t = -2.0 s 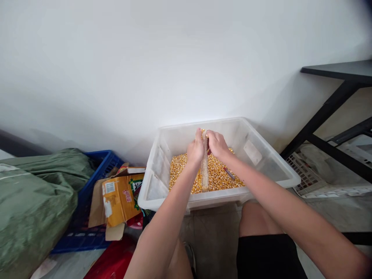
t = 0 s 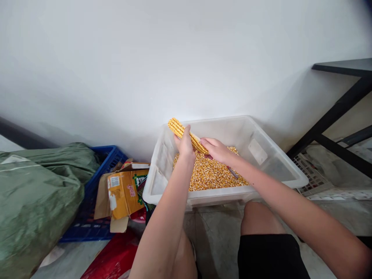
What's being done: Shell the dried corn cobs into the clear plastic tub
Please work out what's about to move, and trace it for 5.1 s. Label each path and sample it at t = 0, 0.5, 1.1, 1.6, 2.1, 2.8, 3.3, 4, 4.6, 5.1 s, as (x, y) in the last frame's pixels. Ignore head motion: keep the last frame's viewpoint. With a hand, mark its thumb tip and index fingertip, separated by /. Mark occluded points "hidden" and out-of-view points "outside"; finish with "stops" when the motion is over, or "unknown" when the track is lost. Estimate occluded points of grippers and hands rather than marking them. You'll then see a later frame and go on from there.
left hand: (187, 125)/(182, 130) (192, 130)/(182, 132) (186, 131)/(177, 134) stops
right hand: (199, 141)/(196, 148) (200, 142)/(195, 152) (196, 147)/(201, 156) (199, 144)/(200, 155) (196, 149)/(200, 156) (199, 142)/(200, 153) (200, 144)/(199, 148) (198, 144)/(200, 147) (196, 148)/(200, 158) (193, 149)/(196, 157)

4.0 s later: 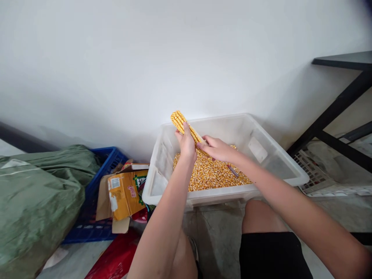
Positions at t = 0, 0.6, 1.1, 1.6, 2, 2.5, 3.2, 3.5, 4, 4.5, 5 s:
dried corn cob: (188, 132) (190, 142) (189, 142) (194, 137) (194, 137) (192, 139) (190, 142) (187, 137) (191, 133) (197, 133) (196, 132)
left hand: (185, 122)/(184, 128) (185, 127)/(183, 135) (185, 126)/(181, 135) (205, 130)/(197, 135) (205, 132)/(199, 136) (201, 133)/(195, 136) (195, 133)/(192, 137) (194, 129)/(192, 136) unknown
right hand: (197, 144)/(199, 146) (194, 148)/(199, 158) (191, 149)/(194, 157) (198, 139)/(198, 149) (199, 141)/(198, 149) (199, 140)/(198, 150) (197, 144)/(199, 154) (201, 142)/(200, 147) (199, 137)/(200, 149) (203, 136)/(201, 147) (208, 130)/(206, 142)

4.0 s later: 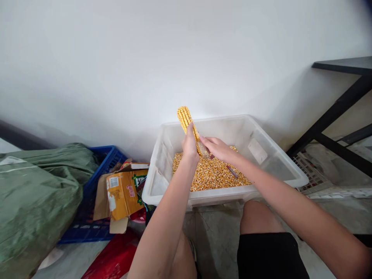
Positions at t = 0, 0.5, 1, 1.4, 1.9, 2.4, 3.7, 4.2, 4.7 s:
dried corn cob: (192, 133) (198, 133) (197, 132) (204, 133) (201, 143) (202, 143) (209, 151) (209, 154) (208, 153)
right hand: (200, 137)/(201, 149) (204, 136)/(202, 147) (209, 130)/(207, 142) (206, 126)/(203, 138) (203, 137)/(201, 146) (205, 129)/(207, 146) (207, 126)/(206, 138) (209, 131)/(206, 141) (215, 126)/(209, 129)

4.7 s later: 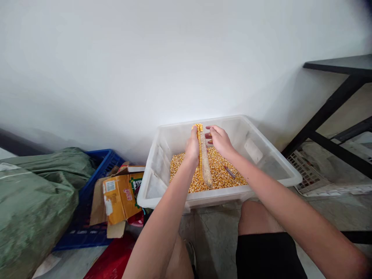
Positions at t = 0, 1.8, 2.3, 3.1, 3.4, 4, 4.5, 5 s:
left hand: (195, 125)/(207, 136) (200, 128)/(206, 140) (201, 126)/(208, 144) (203, 127)/(207, 143) (206, 127)/(207, 143) unknown
right hand: (210, 127)/(205, 131) (203, 129)/(202, 139) (202, 127)/(203, 141) (201, 133)/(204, 140) (202, 134)/(205, 141) (203, 133)/(198, 138) (197, 133)/(198, 143) (194, 129)/(193, 147)

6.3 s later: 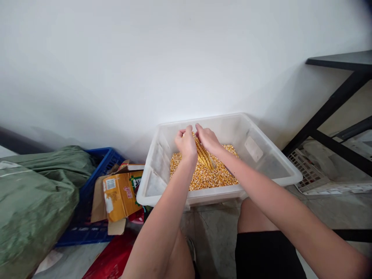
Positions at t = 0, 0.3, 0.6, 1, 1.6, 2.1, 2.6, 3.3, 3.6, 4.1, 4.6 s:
left hand: (191, 127)/(190, 133) (191, 127)/(192, 134) (191, 129)/(191, 134) (192, 128)/(192, 133) (188, 129)/(188, 133) (190, 129)/(189, 135) (191, 128)/(192, 132) (179, 123)/(180, 130) (198, 129)/(192, 136) (195, 126)/(193, 134) (194, 130)/(191, 135)
right hand: (197, 124)/(197, 140) (196, 127)/(194, 140) (195, 128)/(196, 141) (192, 126)/(194, 141) (190, 137)/(196, 144) (187, 133)/(197, 144) (197, 138)/(195, 142) (190, 131)/(194, 149) (195, 131)/(194, 146) (193, 128)/(193, 143) (194, 130)/(198, 142)

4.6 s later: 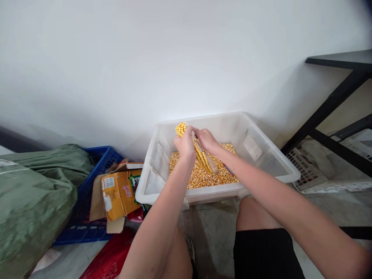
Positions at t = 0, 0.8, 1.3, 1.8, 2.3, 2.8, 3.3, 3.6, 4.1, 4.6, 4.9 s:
dried corn cob: (196, 149) (188, 145) (192, 146) (191, 147) (192, 148) (193, 150) (193, 145) (192, 147) (191, 140) (183, 143) (181, 143)
left hand: (193, 128)/(190, 133) (180, 125)/(178, 133) (183, 126)/(181, 134) unknown
right hand: (193, 128)/(198, 140) (192, 131)/(194, 145) (199, 141)/(201, 146) (188, 141)/(189, 140) (192, 139)/(191, 141) (194, 139)/(195, 144) (197, 136)/(201, 138) (193, 139)/(193, 141) (199, 143)/(201, 144) (191, 148)/(194, 153) (195, 138)/(194, 143)

